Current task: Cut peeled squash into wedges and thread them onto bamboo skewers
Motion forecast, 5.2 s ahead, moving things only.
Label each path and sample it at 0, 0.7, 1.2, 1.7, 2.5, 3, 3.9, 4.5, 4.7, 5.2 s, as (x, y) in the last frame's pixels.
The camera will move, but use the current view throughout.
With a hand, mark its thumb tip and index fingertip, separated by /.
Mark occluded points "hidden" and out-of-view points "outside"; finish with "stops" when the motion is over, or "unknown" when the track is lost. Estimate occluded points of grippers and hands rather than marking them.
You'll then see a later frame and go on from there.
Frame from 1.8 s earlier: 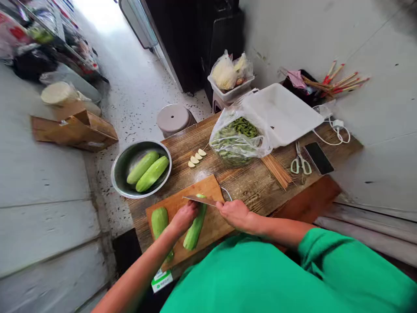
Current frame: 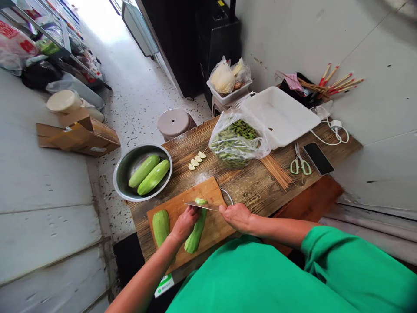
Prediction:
steel cleaver: (205, 207) (208, 206) (207, 211) (209, 209) (206, 213) (206, 214) (206, 215) (207, 213) (207, 213) (205, 218)
peeled squash half: (196, 230) (197, 232) (196, 233) (196, 233) (197, 235) (197, 234) (198, 236) stops
left hand: (196, 216)/(203, 215) (197, 217)/(203, 214) (197, 219)/(202, 217) (197, 219)/(203, 214) (197, 221)/(202, 217) (198, 220)/(204, 215) (197, 223)/(202, 218) (198, 223)/(203, 217) (197, 223)/(203, 216) (197, 226)/(203, 219)

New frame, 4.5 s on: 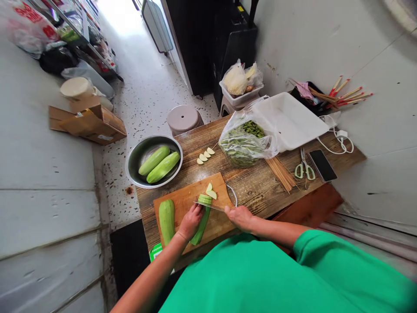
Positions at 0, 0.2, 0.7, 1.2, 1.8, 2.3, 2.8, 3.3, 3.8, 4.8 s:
left hand: (202, 214)/(207, 209) (201, 214)/(206, 209) (201, 217)/(206, 212) (201, 218)/(207, 213) (200, 219)/(206, 215) (201, 217)/(206, 212) (205, 221)/(199, 208) (201, 227)/(199, 211) stops
right hand: (233, 215)/(228, 210) (233, 214)/(228, 210) (233, 219)/(230, 217) (234, 220)/(231, 219) (234, 220)/(230, 218) (234, 217)/(230, 213) (234, 217)/(231, 215) (235, 218)/(231, 216) (232, 220)/(229, 217) (232, 217)/(227, 215)

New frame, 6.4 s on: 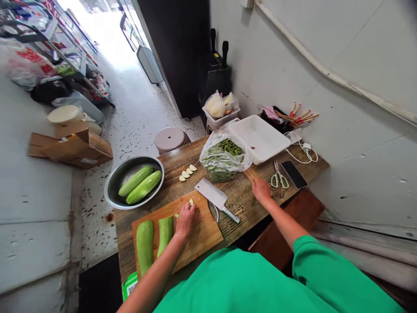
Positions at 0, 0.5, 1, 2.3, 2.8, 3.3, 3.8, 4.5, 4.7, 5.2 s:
half-moon squash slice: (192, 205) (182, 212) (174, 218) (185, 227) (201, 239) (209, 242) (209, 247) stops
bamboo skewer: hidden (259, 177) (261, 178) (204, 235) (219, 249) (223, 255) (222, 257) stops
left hand: (195, 213)/(197, 207) (183, 215)/(181, 203) (173, 219)/(170, 213) (182, 226)/(183, 223) (197, 238)/(199, 235) (205, 240)/(207, 238) (206, 245)/(209, 243) (208, 245)/(211, 244) stops
right hand: (249, 187)/(251, 185) (259, 182)/(262, 179) (267, 186)/(269, 186) (220, 244)/(211, 240) (234, 259)/(226, 253) (235, 262)/(226, 257) (235, 265)/(227, 261) stops

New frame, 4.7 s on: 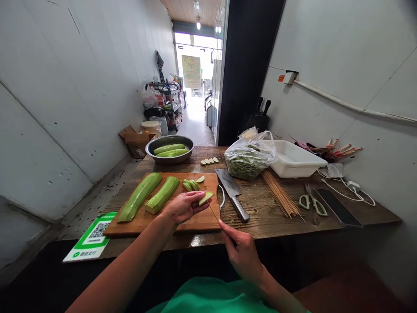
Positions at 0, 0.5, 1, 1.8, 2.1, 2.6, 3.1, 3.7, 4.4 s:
half-moon squash slice: (205, 198) (205, 199) (206, 199) (213, 215) (214, 243) (217, 246) stops
bamboo skewer: (214, 215) (215, 215) (215, 215) (217, 223) (219, 250) (222, 254) (223, 255) stops
left hand: (204, 195)/(207, 195) (205, 196)/(205, 195) (204, 198)/(206, 194) (210, 217)/(212, 209) (211, 246)/(212, 234) (214, 247)/(216, 237) (215, 248)/(218, 238) stops
right hand: (225, 235)/(217, 221) (223, 233)/(215, 220) (224, 233)/(216, 220) (224, 240)/(215, 222) (234, 273)/(216, 247) (239, 279)/(219, 250) (236, 278)/(220, 255) (232, 272)/(220, 267) (228, 269)/(224, 278)

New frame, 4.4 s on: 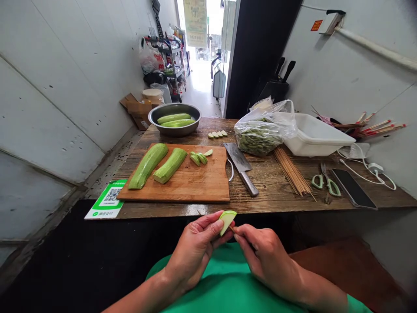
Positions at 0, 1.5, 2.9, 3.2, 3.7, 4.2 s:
half-moon squash slice: (227, 220) (232, 197) (221, 199) (222, 200) stops
bamboo skewer: (232, 229) (230, 197) (219, 195) stops
half-moon squash slice: hidden (197, 158) (208, 180) (210, 181) stops
left hand: (225, 221)/(229, 213) (214, 188)/(215, 179) (206, 178)/(208, 175) (207, 179)/(210, 174) stops
right hand: (238, 240)/(234, 247) (239, 209)/(232, 213) (229, 208)/(222, 211) (230, 210)/(223, 214) stops

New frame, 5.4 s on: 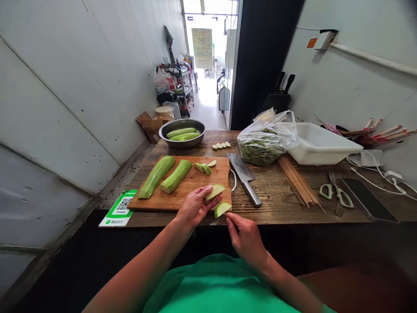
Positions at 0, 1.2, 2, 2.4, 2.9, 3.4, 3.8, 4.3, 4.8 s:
bamboo skewer: (222, 204) (225, 207) (226, 212) (224, 213) (220, 209) (220, 208) (221, 208) (221, 212) (224, 211)
half-moon squash slice: (216, 191) (221, 196) (221, 199) (219, 199) (213, 196) (214, 197) (215, 198) (215, 202) (217, 197)
left hand: (212, 189)/(212, 188) (215, 192)/(219, 191) (218, 199)/(219, 195) (216, 201)/(214, 194) (208, 198)/(207, 192) (211, 199)/(210, 194) (213, 200)/(210, 195) (213, 203)/(212, 198) (211, 198)/(214, 194)

